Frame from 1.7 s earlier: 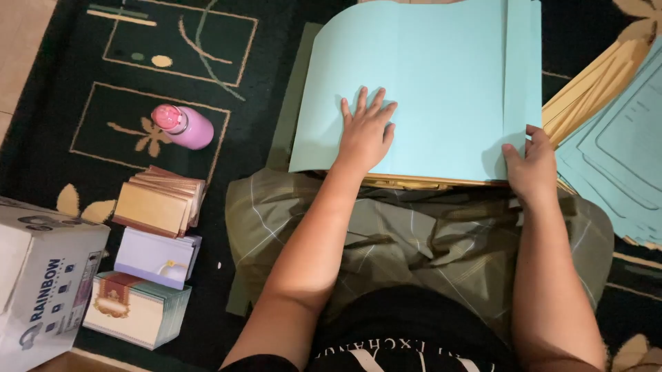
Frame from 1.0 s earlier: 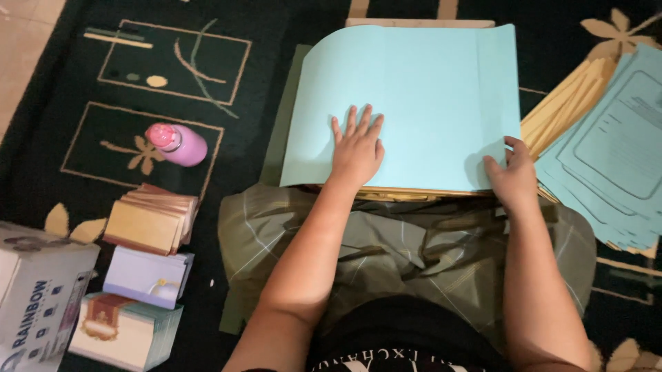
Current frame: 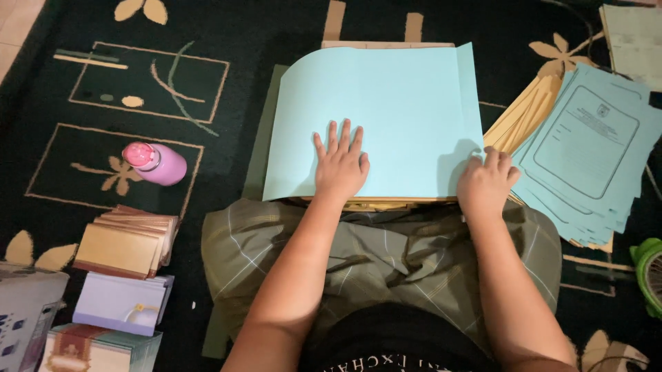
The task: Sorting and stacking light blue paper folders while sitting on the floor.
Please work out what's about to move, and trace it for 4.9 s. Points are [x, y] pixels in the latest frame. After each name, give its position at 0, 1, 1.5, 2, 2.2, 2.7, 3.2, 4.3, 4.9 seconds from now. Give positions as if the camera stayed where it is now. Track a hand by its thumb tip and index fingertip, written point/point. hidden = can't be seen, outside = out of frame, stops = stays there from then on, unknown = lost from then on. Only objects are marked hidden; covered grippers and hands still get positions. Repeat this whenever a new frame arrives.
light blue paper folder: [374, 122] [366, 121] [366, 121] [363, 121] [362, 126] [365, 122] [366, 120] [386, 116] [321, 119]
light blue paper folder: [585, 139] [585, 139] [585, 139] [585, 139] [585, 139] [585, 139] [585, 139] [585, 139] [597, 149]
left hand: [364, 156]/[359, 131] [367, 156]/[359, 129] [370, 157]/[360, 130] [368, 159]/[361, 128] [368, 159]/[359, 129] [370, 158]/[359, 131] [371, 157]/[360, 129] [397, 163]/[398, 136] [479, 180]/[474, 151]
right hand: [471, 164]/[473, 162] [432, 110]/[452, 90] [443, 133]/[459, 110] [439, 79]/[455, 60] [440, 69]/[455, 50] [446, 147]/[461, 121] [443, 106]/[458, 83] [460, 190]/[472, 162] [523, 176]/[550, 166]

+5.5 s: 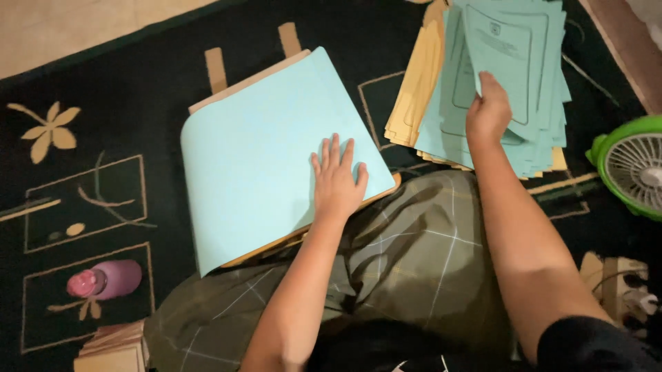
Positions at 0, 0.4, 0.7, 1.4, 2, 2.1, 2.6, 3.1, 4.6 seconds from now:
light blue paper folder: [501, 64] [333, 84] [322, 141] [332, 124] [338, 122] [338, 121] [338, 119] [335, 119] [332, 118]
left hand: [362, 166]/[352, 141] [272, 160]/[292, 149] [281, 201]/[274, 189] [262, 191]/[249, 171] [289, 215]/[268, 179] stops
right hand: [481, 98]/[483, 72] [319, 182]/[290, 162] [300, 234]/[294, 205] [369, 171]/[373, 138] [376, 166]/[383, 144] [375, 165]/[382, 143] [371, 165]/[380, 149] [370, 168]/[380, 154] [372, 169]/[380, 159]

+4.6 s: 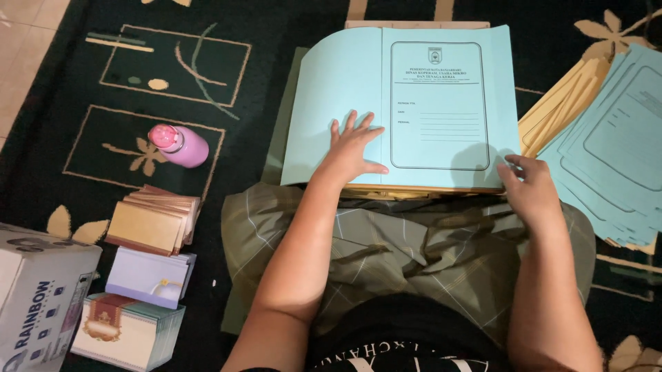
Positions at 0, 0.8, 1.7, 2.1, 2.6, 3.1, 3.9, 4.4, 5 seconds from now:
light blue paper folder: [445, 105] [444, 107] [391, 115] [387, 114] [393, 111] [395, 113] [388, 114] [390, 110] [387, 106]
left hand: [386, 176]/[381, 131] [384, 177]/[381, 132] [286, 108]/[303, 100] [285, 137]/[277, 135] [388, 145]/[385, 123] [391, 149]/[385, 124] [388, 145]/[380, 121] [394, 145]/[387, 120] [392, 138]/[381, 113]
right hand: [502, 169]/[508, 163] [528, 149]/[509, 150] [379, 165]/[371, 144] [387, 152]/[375, 141] [388, 150]/[396, 133] [439, 143]/[460, 126] [468, 99]/[483, 79] [479, 135]/[494, 110] [469, 48]/[480, 27]

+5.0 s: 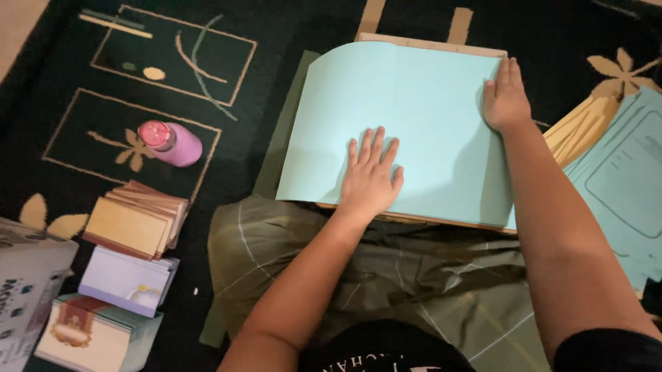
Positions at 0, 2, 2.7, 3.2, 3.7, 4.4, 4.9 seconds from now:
light blue paper folder: [398, 130] [463, 161] [356, 151] stops
light blue paper folder: [629, 176] [629, 176] [629, 176] outside outside [477, 185] [476, 153]
left hand: [401, 169]/[393, 140] outside [444, 203]/[435, 181] [446, 203]/[439, 182] [439, 184]/[435, 179] [411, 201]/[406, 174] [398, 175]/[403, 168]
right hand: [493, 81]/[508, 59] [499, 205]/[526, 180] [616, 205]/[634, 196] [598, 212]/[608, 204] outside [507, 248]/[529, 225] [546, 219]/[547, 207]

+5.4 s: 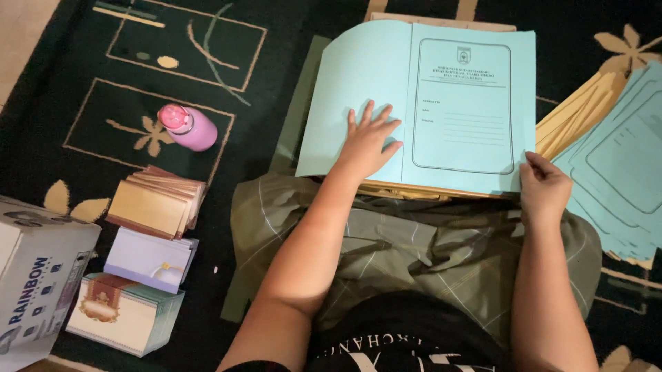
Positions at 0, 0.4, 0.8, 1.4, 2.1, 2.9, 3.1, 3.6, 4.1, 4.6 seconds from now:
light blue paper folder: [468, 107] [474, 111] [465, 110] [464, 105] [424, 105] [482, 141] [479, 129] [498, 107] [472, 107] [464, 104]
left hand: [399, 144]/[398, 124] [403, 158]/[401, 125] [400, 155]/[401, 126] [400, 159]/[399, 125] [398, 157]/[396, 125] [324, 212]/[318, 171] [447, 140]/[460, 128] [423, 135]/[432, 120] [421, 136]/[428, 121] [420, 137]/[426, 122]
right hand: [526, 168]/[530, 158] [523, 168]/[525, 159] [521, 170]/[522, 161] [515, 176]/[525, 167] [514, 137]/[489, 132] [412, 161]/[407, 144] [418, 168]/[421, 145] [442, 159]/[459, 135] [492, 158]/[520, 143] [488, 144]/[517, 125]

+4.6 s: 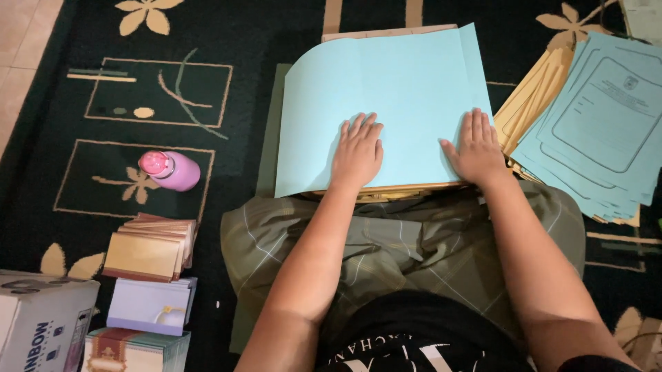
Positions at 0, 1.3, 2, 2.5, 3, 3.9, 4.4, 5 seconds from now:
light blue paper folder: [381, 110] [365, 110] [361, 110] [361, 112] [384, 102] [398, 109] [407, 126] [407, 126]
left hand: [377, 143]/[381, 128] [367, 135]/[357, 113] [363, 139]/[350, 115] [357, 136]/[345, 114] [375, 135]/[367, 109] [394, 143]/[376, 115] [401, 165]/[386, 135] [400, 172]/[388, 140]
right hand: [444, 137]/[469, 115] [437, 72]/[448, 50] [434, 93]/[447, 71] [434, 66]/[442, 42] [443, 145]/[452, 116] [444, 146]/[448, 120] [551, 144]/[557, 129] [593, 197]/[629, 203]

